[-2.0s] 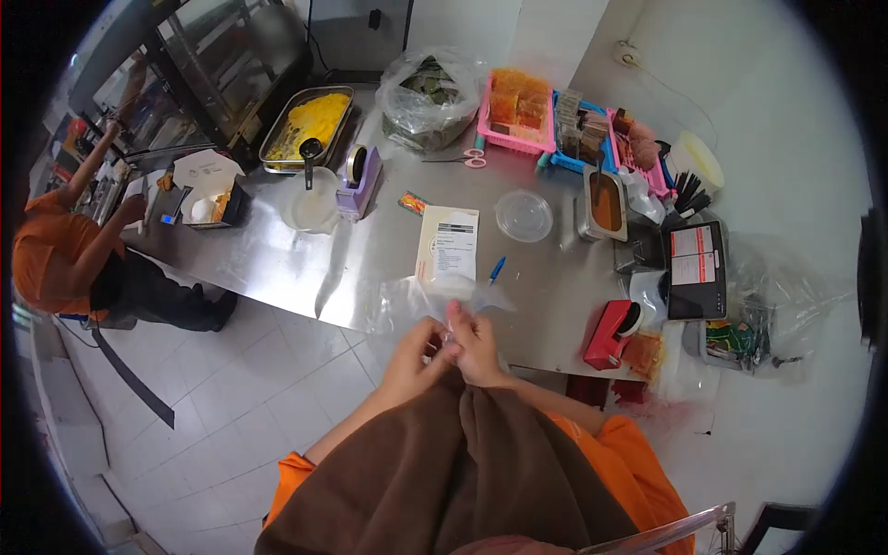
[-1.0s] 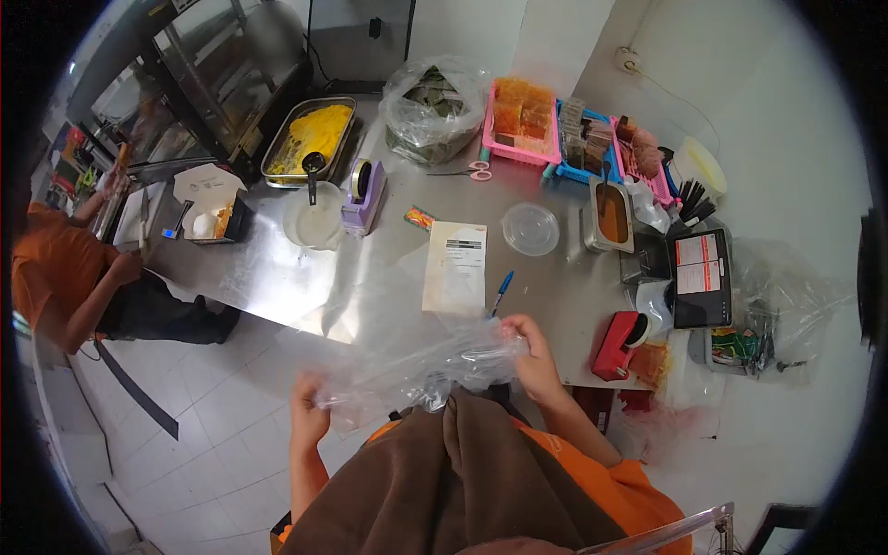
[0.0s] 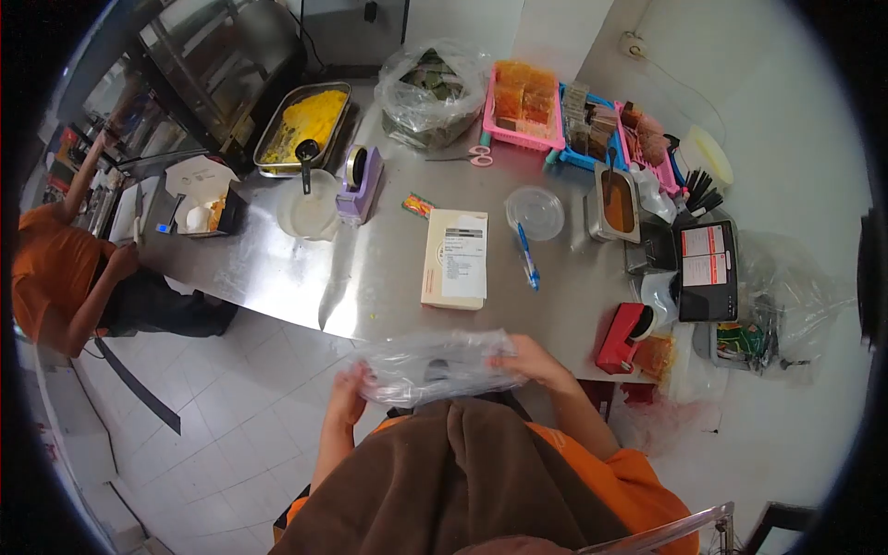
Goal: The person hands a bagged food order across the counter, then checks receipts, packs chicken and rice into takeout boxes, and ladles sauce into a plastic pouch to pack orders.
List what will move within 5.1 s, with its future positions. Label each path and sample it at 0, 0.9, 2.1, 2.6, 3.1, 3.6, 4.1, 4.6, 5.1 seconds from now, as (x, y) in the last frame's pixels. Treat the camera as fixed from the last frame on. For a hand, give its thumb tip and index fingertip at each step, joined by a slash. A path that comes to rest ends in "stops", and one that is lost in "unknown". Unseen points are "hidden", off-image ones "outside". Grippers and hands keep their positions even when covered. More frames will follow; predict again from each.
clear plastic carrier bag: (437, 366) (443, 345) (489, 309) (577, 280) (589, 284) (598, 310) (718, 349) (718, 349) (612, 326)
closed cream and red takeout box: (455, 258) (486, 267) (477, 308) (536, 289) (547, 289) (566, 300) stops
small clear plastic sheet: hidden hidden hidden (634, 191) (627, 185) (525, 260) (486, 310) (521, 163) (521, 163)
left hand: (361, 367)/(365, 366) (391, 319)/(392, 310) (429, 335)/(409, 314) (479, 319)/(456, 298) (482, 318)/(459, 309) (488, 344)/(480, 339) (537, 332)/(545, 313) (497, 212)/(460, 178) (486, 339)/(487, 328)
right hand: (491, 358)/(487, 342) (513, 319)/(522, 249) (510, 343)/(528, 315) (658, 199)/(662, 193) (662, 191)/(666, 192) (577, 294)/(570, 286) (581, 319)/(581, 313) (648, 311)/(671, 288) (501, 349)/(494, 345)

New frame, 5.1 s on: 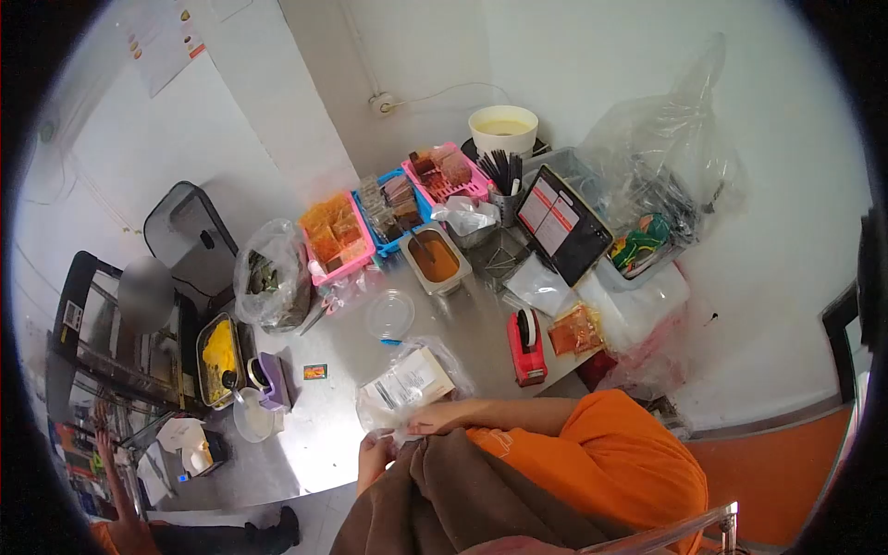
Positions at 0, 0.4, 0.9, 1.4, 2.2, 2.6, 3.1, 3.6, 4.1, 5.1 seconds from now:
clear plastic carrier bag: (409, 393) (410, 390) (422, 377) (420, 377) (364, 395) (292, 455) (285, 465) (347, 422) (393, 343) (348, 356)
closed cream and red takeout box: (408, 384) (408, 384) (408, 384) (408, 384) (392, 392) (374, 413) (361, 416) (378, 393) (433, 354) (386, 384)
left hand: (392, 439)/(390, 430) (373, 443)/(368, 430) (376, 442)/(369, 429) (377, 443)/(368, 427) (320, 398)/(324, 401) (327, 400)/(333, 405) (339, 409)/(301, 390) (390, 376)/(376, 369) (388, 363)/(384, 347) (368, 385)/(366, 386)
right hand: (413, 437)/(415, 435) (430, 407)/(430, 406) (542, 259)/(551, 248) (532, 270)/(542, 262) (429, 321)/(436, 319) (347, 385)/(345, 357) (323, 351)/(314, 327) (387, 453)/(368, 437) (451, 366)/(439, 384) (497, 254)/(497, 252)

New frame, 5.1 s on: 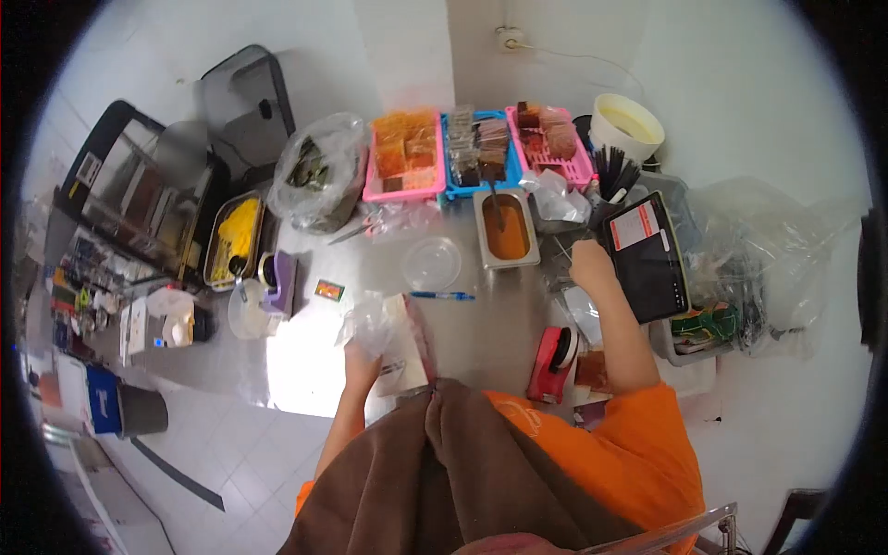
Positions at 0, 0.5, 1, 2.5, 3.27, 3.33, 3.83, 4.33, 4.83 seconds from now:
clear plastic carrier bag: (377, 333) (418, 385) (393, 366) (401, 368) (423, 353) (421, 344) (428, 351) (469, 502) outside
closed cream and red takeout box: (401, 347) (407, 347) (415, 354) (422, 355) (427, 347) (426, 339) (432, 349) (467, 503) outside
left hand: (381, 338)/(379, 337) (403, 382)/(401, 369) (396, 373)/(402, 368) (402, 375)/(398, 361) (398, 356)/(401, 343) (398, 352)/(403, 341) (417, 345)/(414, 347) unknown
right hand: (575, 263)/(575, 260) (418, 382)/(413, 375) (402, 398)/(399, 391) (424, 392)/(421, 389) (558, 403)/(558, 405) (561, 400)/(566, 398) (555, 413)/(579, 412) unknown

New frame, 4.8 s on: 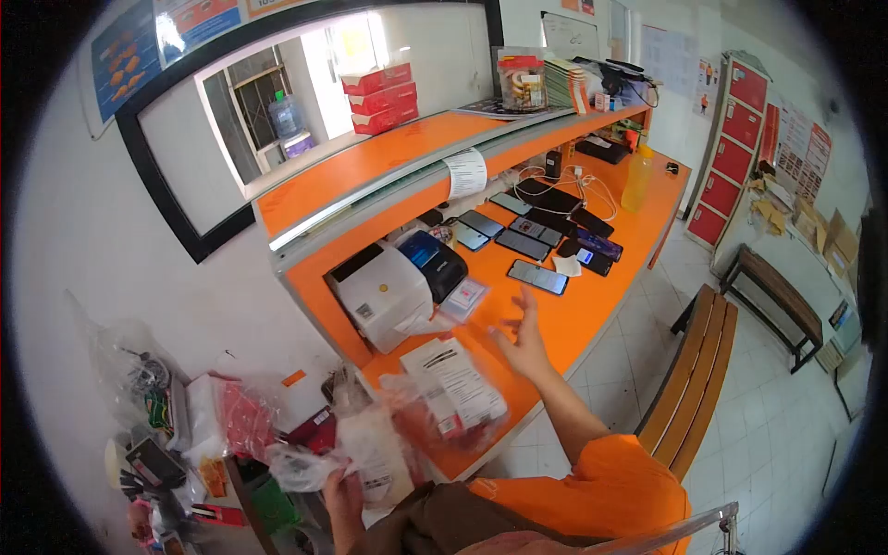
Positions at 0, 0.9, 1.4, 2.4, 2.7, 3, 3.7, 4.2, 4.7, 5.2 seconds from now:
clear plastic carrier bag: (354, 458) (448, 391) (430, 396) (434, 418) (433, 417) (432, 421) hidden hidden hidden hidden
closed cream and red takeout box: (375, 455) (460, 388) (455, 405) (450, 404) (446, 403) (437, 414) hidden hidden hidden hidden
long printed receipt: (466, 173) (446, 224) (438, 406) (450, 413) (450, 408) (441, 406) hidden hidden hidden hidden
left hand: (339, 473)/(341, 460) (428, 393)/(384, 380) (430, 393)/(400, 376) (470, 445)/(419, 425) (472, 442)/(424, 422) (446, 469)/(406, 448) unknown
right hand: (490, 337)/(520, 294) (460, 219)/(492, 170) (431, 369)/(414, 321) (448, 392)/(433, 373) (480, 421)/(470, 383) (502, 417)/(507, 415) outside outside unknown

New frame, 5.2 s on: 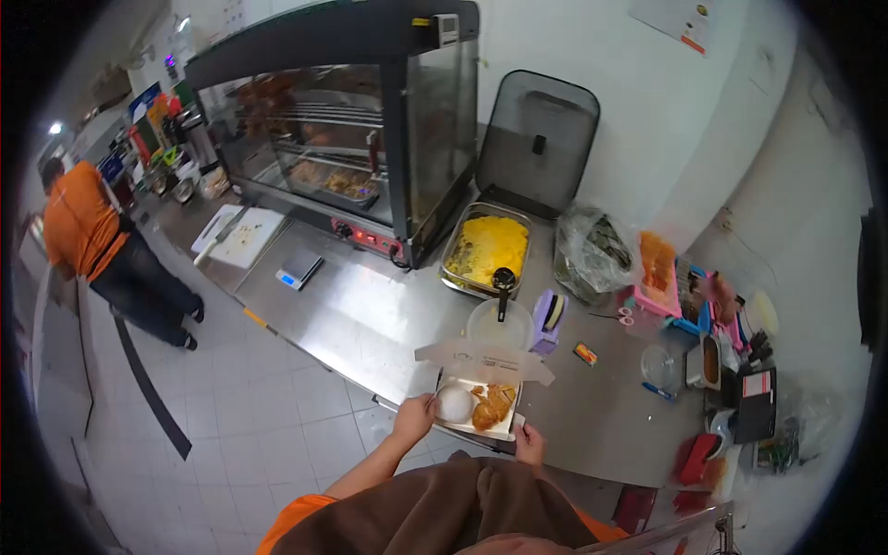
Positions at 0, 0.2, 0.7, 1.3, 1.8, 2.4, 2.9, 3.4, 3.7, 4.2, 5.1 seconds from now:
open box of chicken and rice: (477, 400) (496, 405) (492, 405) (492, 405) (492, 405) (492, 405) (492, 405) (492, 405) (492, 405) (553, 404) (620, 396)
short printed order slip: hidden hidden (423, 368) (457, 350) (509, 301) (518, 292) (518, 299) (496, 312) (502, 322) (469, 333) (492, 396)
left hand: (436, 401)/(433, 401) (452, 402)/(449, 403) (430, 364)/(459, 375) (459, 371)/(460, 344) (532, 316)/(518, 277) (546, 301)/(525, 263) (540, 331)/(519, 277) (511, 350)/(494, 293) (510, 359)/(502, 303) (487, 368)/(475, 320) (545, 418)/(541, 395)
right hand: (515, 425)/(512, 427) (533, 428)/(530, 431) (491, 394)/(502, 362) (500, 327)/(508, 294) (597, 258)/(602, 244) (608, 255)/(606, 252) (632, 241)/(636, 226) (586, 338)/(579, 351) (548, 392)/(549, 386) (596, 410)/(595, 413) (723, 412)/(721, 416)

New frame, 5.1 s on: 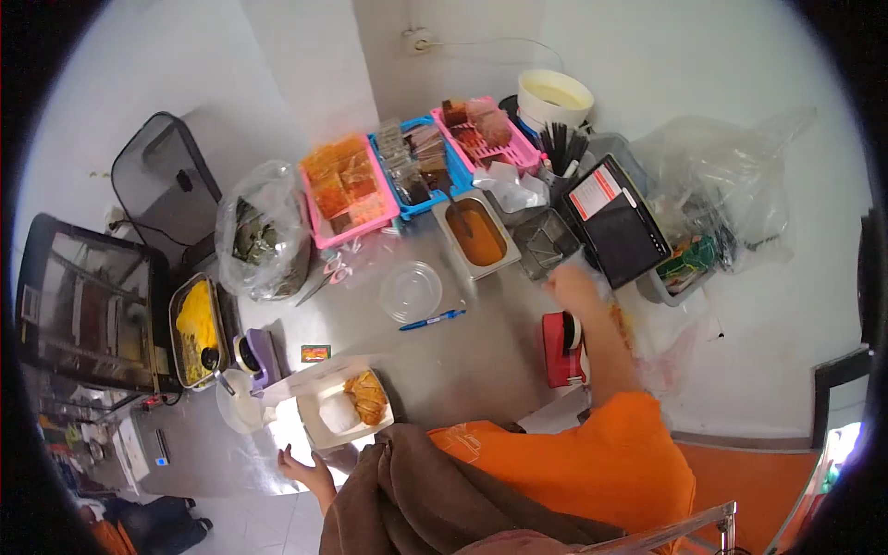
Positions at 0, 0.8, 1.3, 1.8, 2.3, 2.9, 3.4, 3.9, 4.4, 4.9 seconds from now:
small clear plastic pouch: hidden (579, 280) (483, 392) (478, 397) (455, 389) (443, 364) (404, 369) (413, 377) (431, 425) (413, 421)
steel sauce pan: (476, 234) (476, 234) (476, 234) (476, 234) (476, 234) (476, 234) (477, 236) (481, 288) stops
dark sauce spoon: (459, 214) (459, 214) (459, 214) (459, 214) (459, 214) (459, 214) (459, 214) (459, 214) (469, 256) (492, 282)
left hand: (312, 455)/(287, 444) (366, 423)/(356, 416) (479, 380)/(476, 377) (485, 394)/(476, 383) (443, 377)/(436, 379) (454, 379)/(451, 340) (427, 380)/(402, 340) (434, 390)/(409, 346) (440, 448)/(441, 402) (429, 445)/(422, 396)
right hand: (543, 289)/(548, 290) (561, 278)/(560, 276) (502, 370)/(499, 356) (481, 381)/(481, 377) (470, 371)/(475, 367) (451, 369)/(448, 350) (501, 264)/(503, 265) (508, 327)/(518, 321) (464, 255)/(476, 243) (503, 281)/(506, 276)

